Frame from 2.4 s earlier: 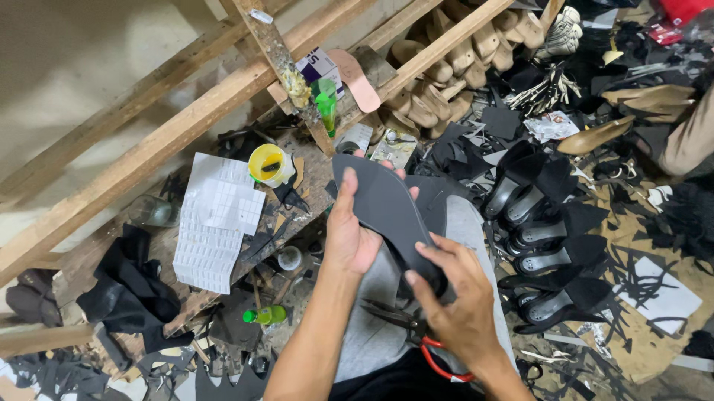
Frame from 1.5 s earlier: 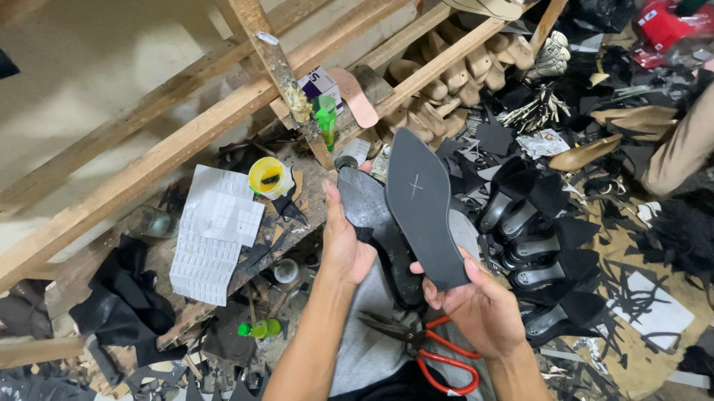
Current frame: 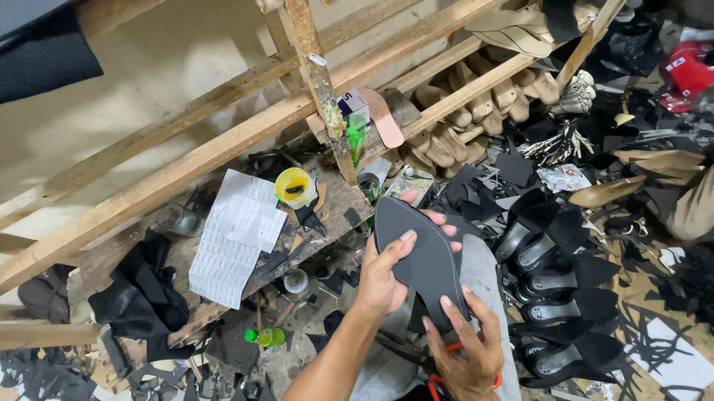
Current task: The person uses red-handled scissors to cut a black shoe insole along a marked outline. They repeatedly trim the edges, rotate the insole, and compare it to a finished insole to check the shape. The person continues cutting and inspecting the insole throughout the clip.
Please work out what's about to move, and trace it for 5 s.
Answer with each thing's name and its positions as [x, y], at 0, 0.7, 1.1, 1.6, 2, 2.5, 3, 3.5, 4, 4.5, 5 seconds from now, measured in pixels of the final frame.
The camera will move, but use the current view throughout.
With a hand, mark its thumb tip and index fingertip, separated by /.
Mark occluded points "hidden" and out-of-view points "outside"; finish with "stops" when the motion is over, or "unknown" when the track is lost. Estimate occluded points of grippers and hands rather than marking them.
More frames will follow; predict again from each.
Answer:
black insole marked with a white X: [422, 260] [426, 268] [437, 270] [443, 275] [434, 275] [416, 271] [418, 268] [419, 266] [440, 264] [436, 245] [421, 198]
black pointed shoe with glossy bottom: hidden hidden hidden hidden hidden hidden [430, 293] [417, 282] [421, 295] [414, 304] [414, 304]
red-handled scissors: [428, 372] [428, 372] [428, 372] [428, 372] [428, 372] [428, 372] [428, 372] [428, 372] [428, 372] [428, 372] [454, 391]
left hand: [411, 237]/[414, 194] [418, 248]/[422, 201] [440, 270]/[446, 222] [447, 277]/[456, 229] [433, 265]/[437, 216] [398, 246]/[401, 201] [385, 228]/[390, 200] [371, 217]/[386, 214] [361, 246]/[365, 230] [441, 279]/[440, 258] [430, 240]/[426, 197]
right hand: [427, 321]/[446, 300] [429, 324]/[450, 308] [433, 316]/[455, 304] [434, 316]/[465, 306] [435, 318]/[463, 310] [430, 323]/[451, 311] [432, 328]/[448, 300] [438, 316]/[445, 286] [502, 285]/[476, 280] [481, 300]/[460, 290] outside/[471, 384]

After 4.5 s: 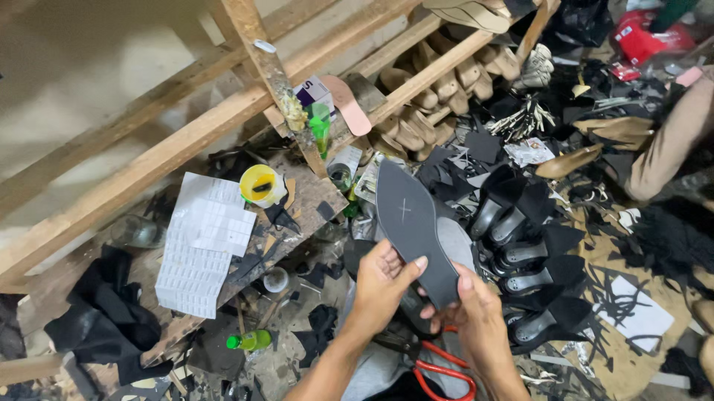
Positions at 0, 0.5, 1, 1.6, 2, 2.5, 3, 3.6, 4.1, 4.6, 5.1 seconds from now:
black insole marked with a white X: [413, 232] [393, 186] [393, 172] [379, 171] [376, 174] [375, 176] [387, 187] [399, 209] [393, 210] [392, 218] [389, 226]
red-handled scissors: [418, 354] [441, 369] [452, 304] [427, 307] [429, 303] [428, 302] [433, 303] [441, 309] [443, 310] [445, 317] [447, 322]
left hand: [420, 265]/[418, 244] [405, 228]/[397, 184] [410, 231]/[395, 176] [395, 231]/[376, 171] [394, 231]/[380, 180] [394, 236]/[380, 185] [403, 251]/[390, 195] [407, 250]/[401, 213] [408, 245]/[400, 209] [408, 252]/[400, 217] [398, 246]/[395, 227]
right hand: [460, 281]/[440, 273] [464, 380]/[457, 360] [439, 326]/[439, 294] [415, 322]/[418, 304] [414, 314]/[423, 313] [416, 310]/[426, 314] [419, 307]/[427, 314] [421, 305]/[413, 284] [421, 307]/[423, 310] [425, 310]/[415, 301] [420, 319]/[412, 301]

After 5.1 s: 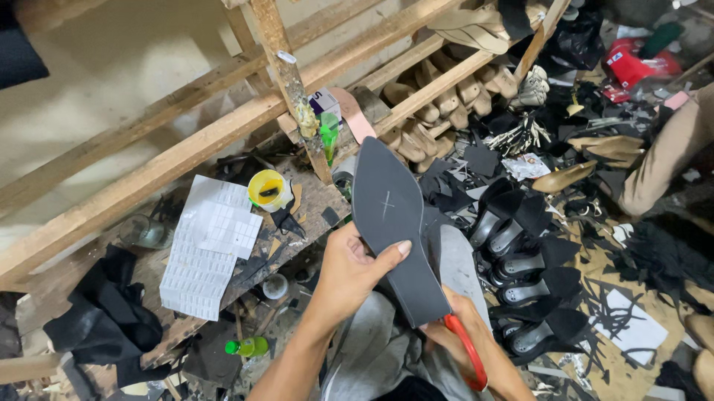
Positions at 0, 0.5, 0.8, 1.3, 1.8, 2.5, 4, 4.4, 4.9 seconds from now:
black insole marked with a white X: [396, 229] [399, 245] [403, 248] [401, 253] [413, 270] [400, 267] [400, 249] [403, 255] [411, 253]
red-handled scissors: [452, 323] [457, 332] [463, 339] [464, 343] [472, 368] [444, 306] [439, 296] [441, 297] [450, 301]
left hand: [404, 249]/[402, 231] [408, 254]/[405, 234] [414, 260]/[410, 240] [404, 242]/[401, 232] [417, 257]/[412, 241] [403, 255]/[397, 237] [408, 249]/[404, 228] [411, 251]/[408, 232] [419, 248]/[417, 232]
right hand: [423, 323]/[416, 305] [428, 324]/[427, 317] [428, 315]/[424, 298] [432, 323]/[434, 326] [425, 308]/[419, 300] [424, 320]/[428, 323] [422, 307]/[413, 293] [427, 302]/[417, 292] [433, 300]/[430, 305]

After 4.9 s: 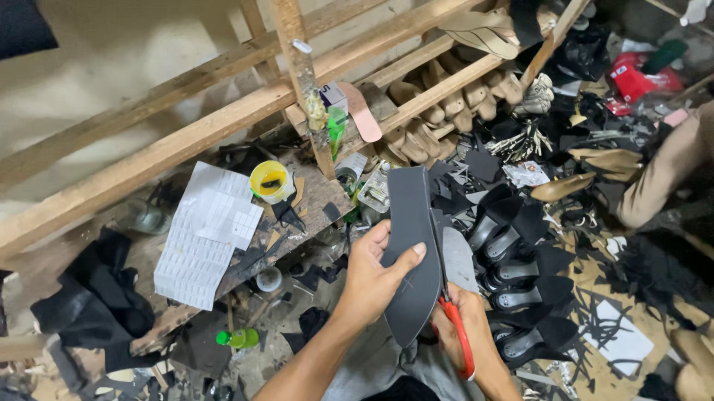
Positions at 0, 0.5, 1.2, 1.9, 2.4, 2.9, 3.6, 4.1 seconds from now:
black insole marked with a white X: [413, 254] [415, 249] [405, 226] [413, 243] [404, 247] [405, 255] [413, 271] [415, 273]
red-handled scissors: [447, 304] [451, 300] [443, 267] [452, 276] [443, 282] [446, 287] stops
left hand: [421, 249]/[419, 233] [425, 247]/[421, 230] [415, 200]/[420, 197] [424, 219]/[429, 217] [411, 195]/[413, 183] [411, 199]/[416, 189] [423, 218]/[426, 209] [422, 209]/[425, 205]
right hand: [430, 302]/[427, 306] [434, 300]/[438, 310] [429, 273]/[417, 260] [432, 265]/[430, 229] [421, 273]/[415, 266] [421, 274]/[407, 257] [418, 277]/[410, 264] [417, 275]/[411, 264]

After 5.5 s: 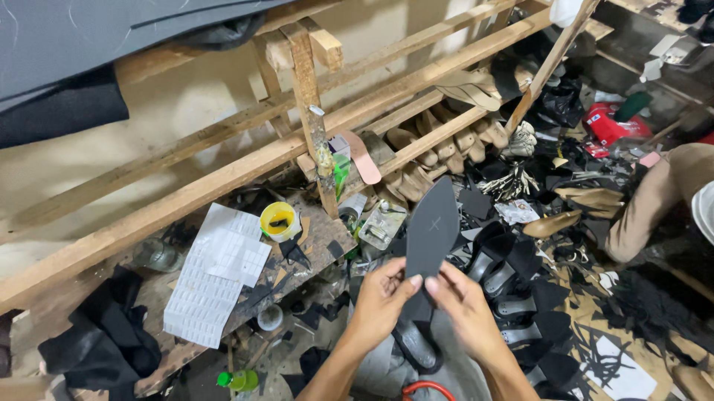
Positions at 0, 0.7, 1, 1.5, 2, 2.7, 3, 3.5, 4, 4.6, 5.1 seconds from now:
black insole marked with a white X: [430, 245] [431, 260] [427, 261] [449, 254] [412, 272] [410, 277] [410, 277] [399, 258] [397, 258] [393, 257] [388, 258]
black pointed shoe with glossy bottom: [413, 334] [378, 283] [383, 258] [400, 272] [408, 277] [407, 281] [406, 282] [403, 285] [402, 289] hidden hidden
left hand: [421, 280]/[426, 261] [365, 269]/[367, 262] [373, 243]/[399, 228] [343, 230]/[382, 194] [396, 251]/[404, 202] [403, 265]/[405, 205] [404, 271]/[406, 206] [372, 222]/[367, 187] [370, 226]/[356, 207] [363, 226]/[367, 192] [358, 228]/[358, 200]
right hand: [432, 283]/[425, 263] [440, 278]/[428, 267] [435, 284]/[423, 272] [452, 292]/[443, 259] [404, 317]/[434, 277] [403, 322]/[433, 282] [404, 322]/[433, 285] [409, 311]/[429, 282] [413, 301]/[420, 278] [405, 306]/[413, 282] [401, 302]/[408, 276]

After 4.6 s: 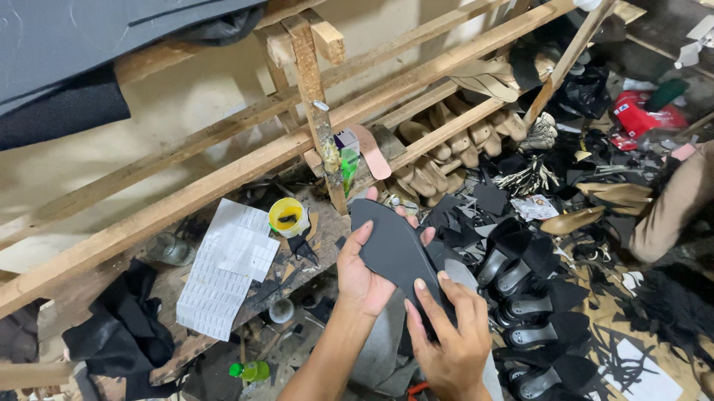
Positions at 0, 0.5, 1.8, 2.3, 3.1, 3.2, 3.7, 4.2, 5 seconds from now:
black insole marked with a white X: [399, 255] [394, 257] [397, 253] [394, 248] [413, 262] [420, 264] [431, 281] [431, 290] [436, 291]
black pointed shoe with glossy bottom: hidden hidden [407, 298] [410, 300] [414, 302] [416, 309] [417, 318] stops
left hand: [369, 224]/[373, 189] [364, 226]/[365, 197] [373, 214]/[380, 182] [367, 213]/[369, 183] [405, 255]/[420, 205] [419, 256]/[431, 215] [426, 257]/[442, 239] [404, 258]/[400, 219] [419, 260]/[408, 235]
right hand: [411, 306]/[419, 282] [406, 301]/[414, 276] [418, 305]/[448, 264] [406, 305]/[420, 281] [425, 308]/[435, 283] [429, 311]/[433, 291] [435, 319]/[439, 296] [453, 329]/[457, 311] [451, 332]/[451, 303]

